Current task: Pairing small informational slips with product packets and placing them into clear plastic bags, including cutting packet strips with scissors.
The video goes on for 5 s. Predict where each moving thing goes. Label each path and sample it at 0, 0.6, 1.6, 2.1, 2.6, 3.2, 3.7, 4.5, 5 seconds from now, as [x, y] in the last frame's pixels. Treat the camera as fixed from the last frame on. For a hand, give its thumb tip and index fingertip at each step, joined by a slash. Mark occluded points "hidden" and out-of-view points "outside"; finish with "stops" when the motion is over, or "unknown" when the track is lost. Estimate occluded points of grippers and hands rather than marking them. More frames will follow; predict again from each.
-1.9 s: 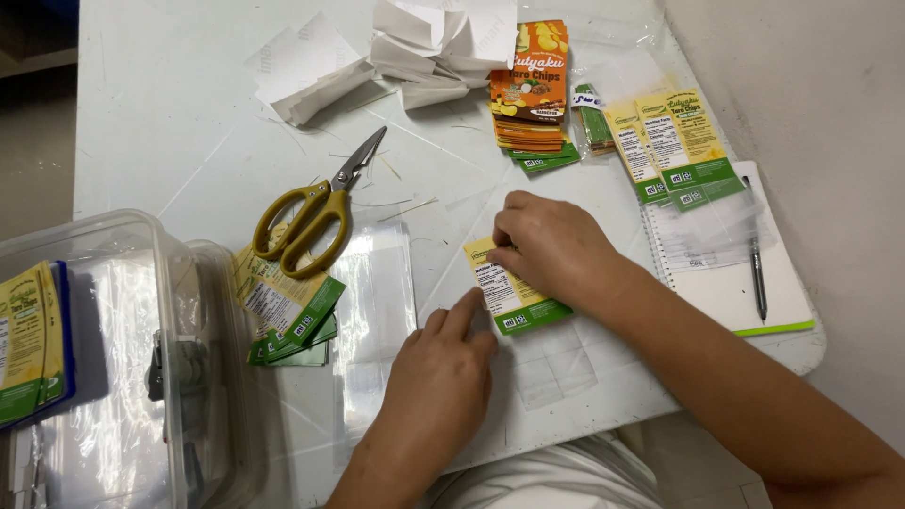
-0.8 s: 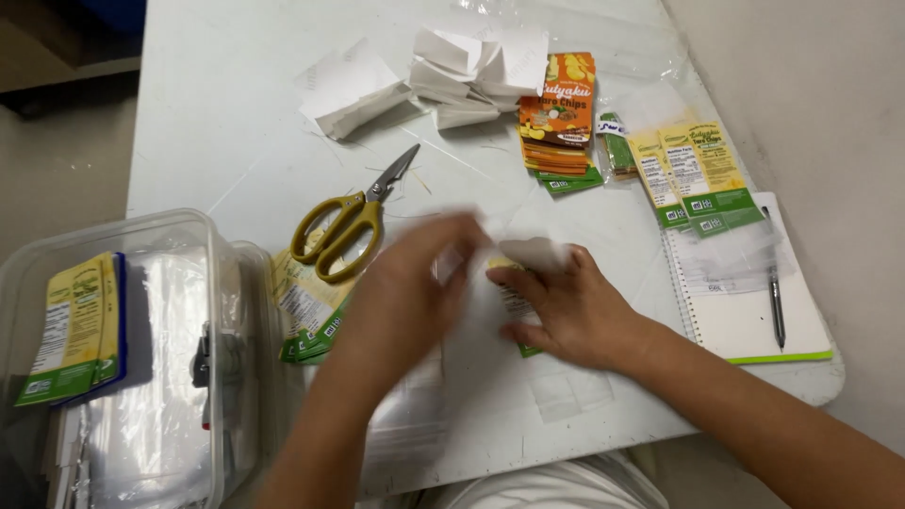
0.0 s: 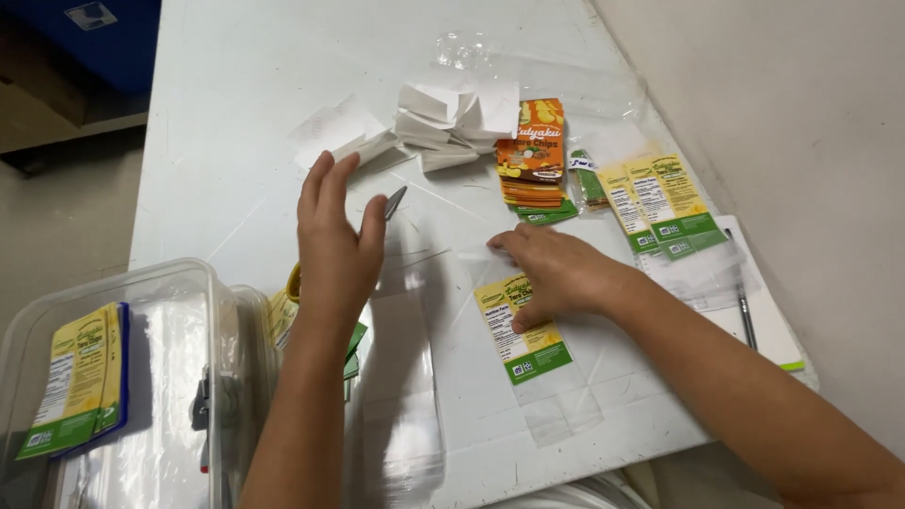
yellow-handled scissors: [387, 209] [387, 209] [387, 209] [387, 209] [387, 209] [387, 209] [358, 245] [450, 283] [449, 283]
clear bag with yellow-green label: [523, 331] [680, 211] stops
yellow-green label sticker: hidden hidden hidden hidden [306, 338] [462, 242] [470, 205] [528, 178] [529, 181]
clear bag with white slip: hidden hidden [422, 359] [501, 316] [531, 328] [528, 350] stops
left hand: [378, 201]/[356, 160] [400, 383]/[363, 363] [387, 399]/[372, 366] [356, 374]/[340, 346] [327, 367]/[324, 371] [395, 262]/[387, 246] [340, 280]/[336, 254] [449, 311]/[423, 244] [450, 309]/[422, 244]
right hand: [523, 329]/[499, 242] [694, 178]/[696, 139] [437, 410]/[425, 336] [518, 335]/[500, 275] [506, 356]/[480, 310] [438, 241]/[444, 252] [431, 222]/[450, 209] [479, 206]/[489, 179] [475, 206]/[489, 175]

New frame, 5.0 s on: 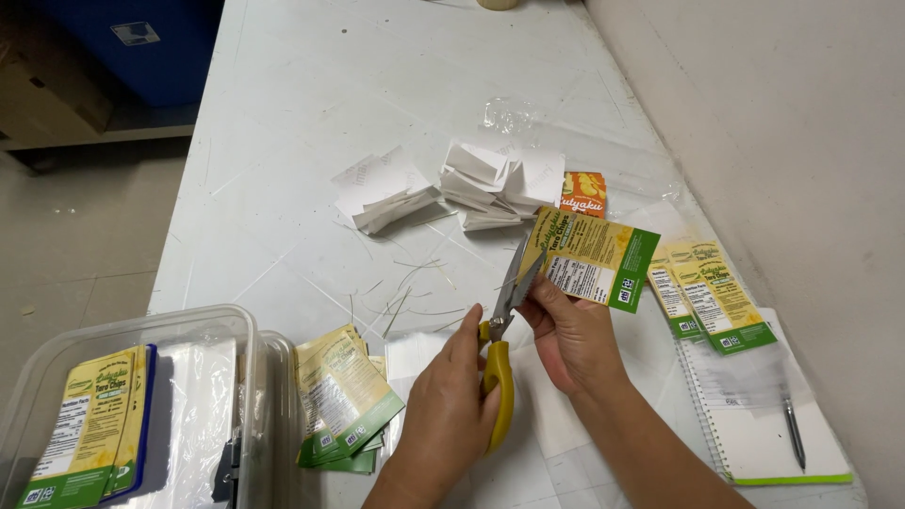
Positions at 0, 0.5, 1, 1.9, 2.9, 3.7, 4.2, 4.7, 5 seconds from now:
yellow-handled scissors: [498, 351] [489, 355] [484, 350] [480, 335] [516, 352] [508, 353] stops
yellow-green label sticker: [591, 259] [595, 257] [592, 261] [589, 260] [611, 259] [605, 265] stops
left hand: [500, 380]/[475, 308] [506, 381]/[473, 307] [509, 370]/[480, 306] [503, 359]/[469, 291] [515, 389]/[492, 308] [505, 393]/[485, 308] [502, 393]/[487, 309] stops
right hand: [536, 278]/[546, 245] [537, 271]/[546, 246] [533, 277]/[541, 255] [532, 277]/[535, 260] [554, 276]/[565, 244] [546, 282]/[559, 248] stops

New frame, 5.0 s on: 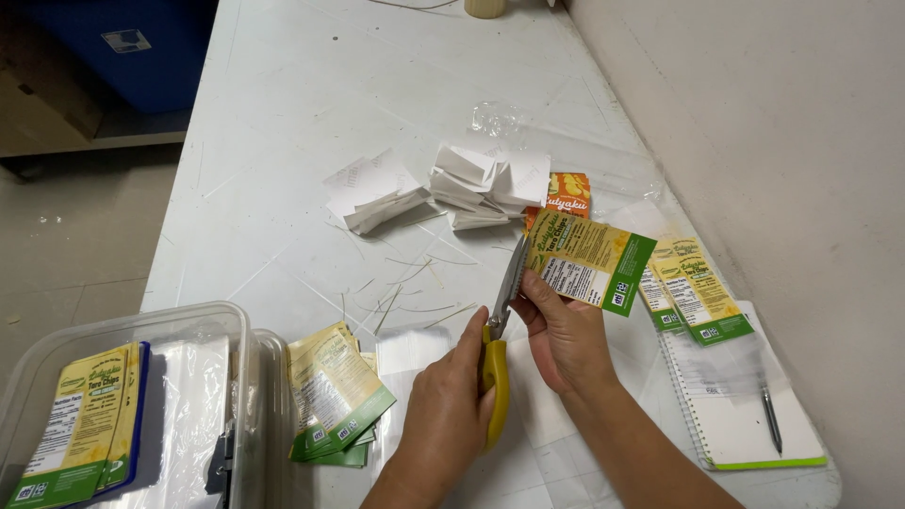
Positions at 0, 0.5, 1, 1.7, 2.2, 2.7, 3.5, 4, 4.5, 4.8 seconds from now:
yellow-handled scissors: [495, 348] [490, 342] [490, 343] [485, 339] [479, 336] [388, 314] [356, 327] stops
yellow-green label sticker: [588, 262] [577, 266] [576, 267] [562, 273] [553, 276] [523, 282] [501, 347] [526, 365] [528, 374] [529, 374]
left hand: [488, 387]/[481, 310] [487, 381]/[475, 307] [485, 386]/[477, 309] [483, 381]/[477, 308] [493, 359]/[493, 324] [388, 345]/[368, 316] [458, 339]/[477, 314] [476, 340]/[483, 338] [479, 348]/[483, 351] [478, 347]/[482, 350]
right hand: [529, 276]/[545, 244] [518, 284]/[531, 248] [517, 285]/[535, 246] [504, 294]/[520, 252] [494, 296]/[505, 261] [490, 296]/[489, 287] [484, 337]/[485, 272] [490, 336]/[495, 338] [488, 343]/[487, 341] [487, 341]/[487, 339]

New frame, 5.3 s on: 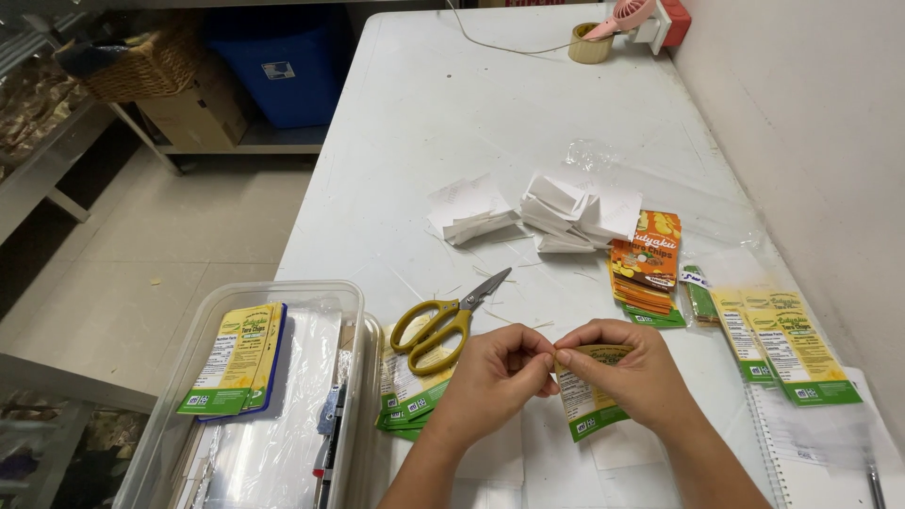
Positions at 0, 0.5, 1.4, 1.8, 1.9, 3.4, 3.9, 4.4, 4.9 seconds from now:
left hand: [549, 356]/[554, 362] [550, 358]/[557, 363] [550, 359]/[556, 364] [550, 358]/[553, 365] [550, 361]/[554, 366] [551, 363]/[555, 373] [550, 372]/[551, 372] [544, 380]/[549, 382] [545, 381]/[549, 384]
right hand: [559, 356]/[559, 353] [561, 357]/[561, 352] [561, 357]/[561, 354] [559, 357]/[559, 354] [560, 358]/[560, 355] [558, 363]/[559, 363] [553, 369]/[552, 360] [553, 375]/[550, 368] [557, 378]/[553, 369]

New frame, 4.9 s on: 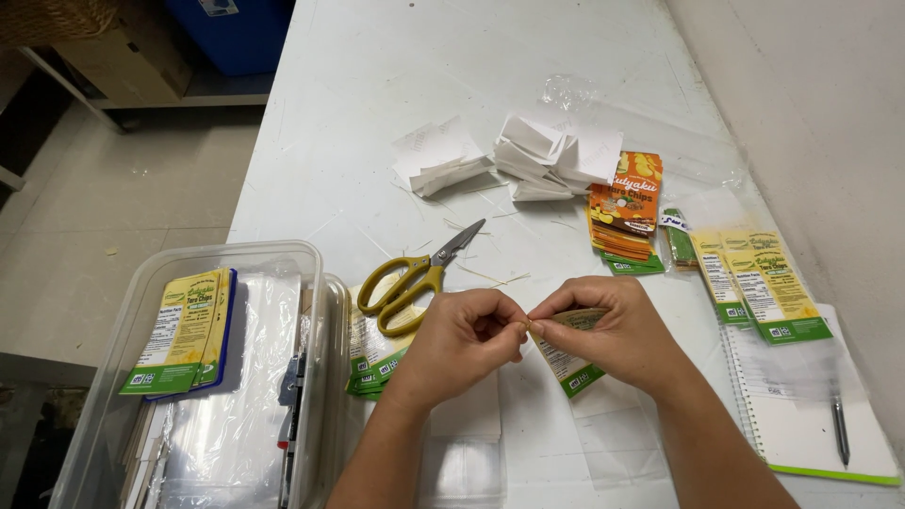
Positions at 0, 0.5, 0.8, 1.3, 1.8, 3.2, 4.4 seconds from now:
yellow-green label sticker: [571, 353] [569, 351] [527, 283] [509, 272] [508, 267] [542, 297] [593, 345]
left hand: [524, 332]/[527, 335] [518, 325]/[519, 333] [502, 298]/[505, 304] [522, 310]/[520, 319] [517, 290]/[513, 303] [517, 292]/[528, 284] [566, 363]/[570, 340]
right hand: [536, 328]/[531, 319] [531, 323]/[531, 320] [544, 288]/[592, 222] [536, 302]/[529, 270] [537, 292]/[527, 277] [544, 281]/[544, 266] [612, 356]/[620, 330]

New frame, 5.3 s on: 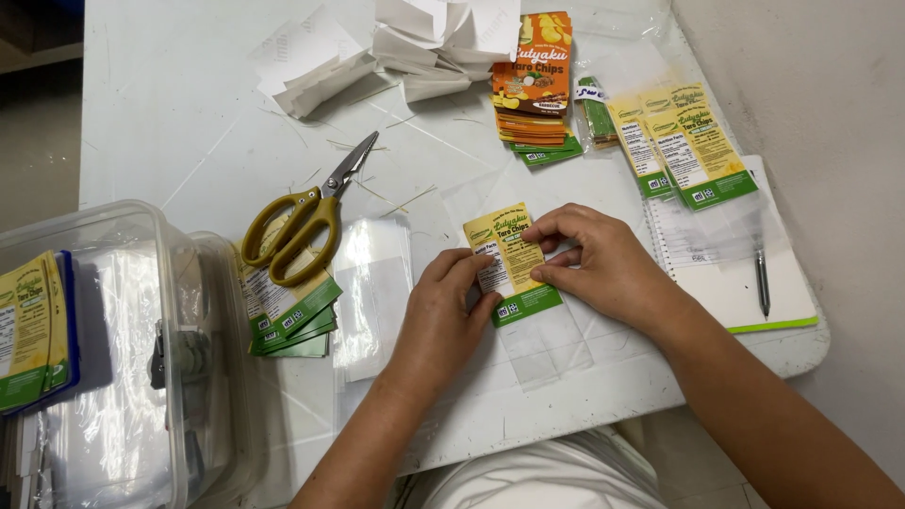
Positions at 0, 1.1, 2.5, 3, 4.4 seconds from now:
left hand: [492, 294]/[488, 258] [494, 296]/[482, 247] [499, 292]/[486, 249] [503, 308]/[509, 308] [228, 30]/[243, 18]
right hand: [537, 274]/[528, 241] [536, 276]/[525, 235] [494, 233]/[487, 238] [480, 252]/[489, 239] [490, 304]/[477, 251]

